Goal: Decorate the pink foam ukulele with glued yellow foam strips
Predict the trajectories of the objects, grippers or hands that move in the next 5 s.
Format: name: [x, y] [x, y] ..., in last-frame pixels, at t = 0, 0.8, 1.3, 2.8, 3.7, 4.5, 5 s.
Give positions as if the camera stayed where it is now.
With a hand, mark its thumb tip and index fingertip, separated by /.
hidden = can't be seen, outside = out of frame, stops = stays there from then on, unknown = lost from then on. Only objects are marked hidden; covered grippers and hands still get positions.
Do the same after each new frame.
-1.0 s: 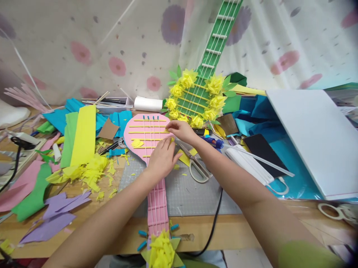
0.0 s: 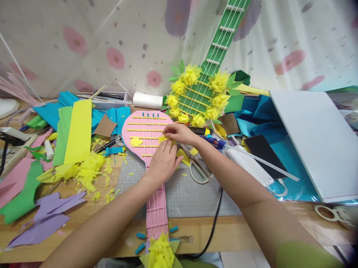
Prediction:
small yellow petal piece: hidden hidden hidden hidden hidden [128, 139] [153, 146]
left hand: [183, 156]/[177, 147] [171, 152]/[172, 142] [142, 142]/[143, 130] [132, 141]/[127, 138] [134, 141]/[131, 142] [129, 137]/[124, 137] [156, 145]/[152, 147]
right hand: [167, 136]/[163, 136] [164, 128]/[162, 132] [173, 125]/[168, 126] [207, 157]/[209, 165] [217, 165]/[226, 169] [213, 156]/[224, 162] [214, 150]/[221, 150]

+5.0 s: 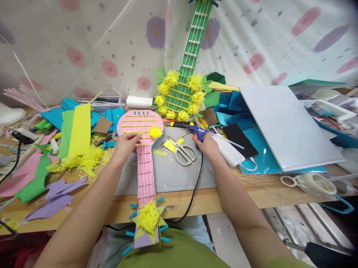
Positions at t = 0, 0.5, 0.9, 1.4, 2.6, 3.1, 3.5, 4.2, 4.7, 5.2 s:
blue hot glue gun: [199, 131] [199, 128] [188, 140] [185, 141] [205, 131] [196, 132] stops
small yellow petal piece: [142, 136] [155, 140] [159, 142] [160, 142] [146, 139] [137, 133] [135, 131] [130, 134] [138, 133] [149, 134]
left hand: [144, 134]/[142, 136] [159, 141]/[155, 145] [160, 143]/[159, 147] [162, 143]/[161, 147] [149, 139]/[147, 144] [138, 135]/[139, 134] [136, 133]/[135, 130] [130, 132]/[129, 132] [134, 134]/[134, 128] [145, 134]/[144, 128]
right hand: [196, 139]/[203, 138] [192, 137]/[194, 133] [180, 146]/[183, 148] [179, 148]/[179, 146] [197, 133]/[199, 139] [189, 135]/[194, 138] [192, 142]/[201, 140] [147, 136]/[143, 129] [153, 131]/[148, 127] [155, 132]/[151, 127]

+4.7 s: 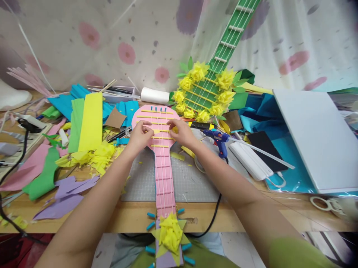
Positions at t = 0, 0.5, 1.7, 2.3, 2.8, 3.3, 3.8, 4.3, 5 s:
small yellow petal piece: [156, 132] [167, 134] [169, 131] [169, 131] [169, 131] hidden hidden hidden hidden
left hand: [153, 133]/[152, 125] [162, 133]/[162, 126] [168, 124]/[166, 125] [167, 122]/[166, 124] [168, 125]/[166, 125] [162, 122]/[161, 122] [147, 124]/[146, 126] [142, 130]/[138, 131] [143, 131]/[138, 133]
right hand: [171, 131]/[166, 126] [174, 131]/[170, 126] [175, 131]/[171, 126] [175, 131]/[171, 126] [175, 131]/[171, 126] [177, 130]/[174, 123] [192, 137]/[190, 135] [219, 159]/[216, 157] [214, 143]/[222, 142]

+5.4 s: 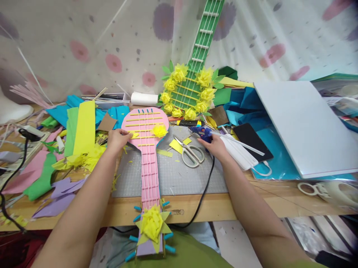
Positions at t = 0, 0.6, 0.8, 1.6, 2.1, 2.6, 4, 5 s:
blue hot glue gun: [204, 132] [204, 132] [205, 132] [195, 138] [194, 139] [197, 137] [201, 132] [201, 132]
small yellow petal piece: [132, 134] [127, 128] [137, 127] [168, 139] [168, 140] [172, 141] [141, 131] [154, 136]
left hand: [131, 135]/[128, 136] [128, 129]/[124, 130] [138, 129]/[134, 127] [168, 140]/[166, 141] [169, 140]/[167, 142] [174, 143]/[171, 142] [140, 131]/[134, 127] [152, 137]/[148, 133]
right hand: [197, 139]/[203, 139] [197, 138]/[202, 137] [199, 136]/[202, 137] [189, 144]/[190, 146] [188, 144]/[188, 145] [190, 141]/[192, 145] [165, 139]/[166, 128] [160, 130]/[154, 126]

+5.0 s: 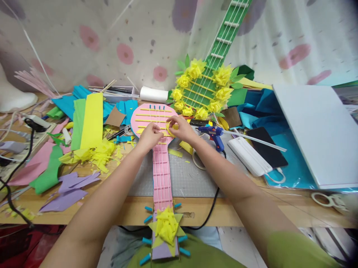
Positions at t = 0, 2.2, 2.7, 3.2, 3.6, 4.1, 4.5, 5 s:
right hand: [171, 128]/[166, 123] [172, 128]/[168, 126] [173, 128]/[168, 126] [173, 128]/[169, 126] [173, 128]/[168, 126] [173, 128]/[168, 127] [174, 123]/[170, 121] [187, 131]/[179, 125]

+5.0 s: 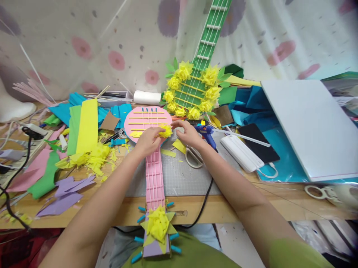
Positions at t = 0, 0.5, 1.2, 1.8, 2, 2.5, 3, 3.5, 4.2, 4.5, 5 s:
blue hot glue gun: [206, 131] [206, 131] [206, 131] [206, 131] [206, 131] [206, 131] [206, 131] [206, 132] [196, 139] [191, 141] [190, 142]
small yellow petal piece: hidden hidden hidden hidden hidden hidden [133, 132] [143, 129] [162, 142] stops
left hand: [158, 137]/[165, 132] [162, 137]/[167, 130] [148, 135]/[150, 134] [133, 134]/[129, 135] [133, 135]/[130, 136] [131, 132]/[127, 131] [132, 132]/[131, 126] [144, 129]/[140, 124] [161, 143]/[151, 135] stops
right hand: [178, 132]/[170, 126] [183, 138]/[180, 136] [184, 138]/[181, 138] [185, 136]/[182, 137] [185, 137]/[183, 137] [185, 137]/[182, 138] [200, 147]/[198, 149] [203, 139]/[208, 137] [189, 145]/[189, 145] [185, 147]/[184, 144] [184, 148]/[182, 145]

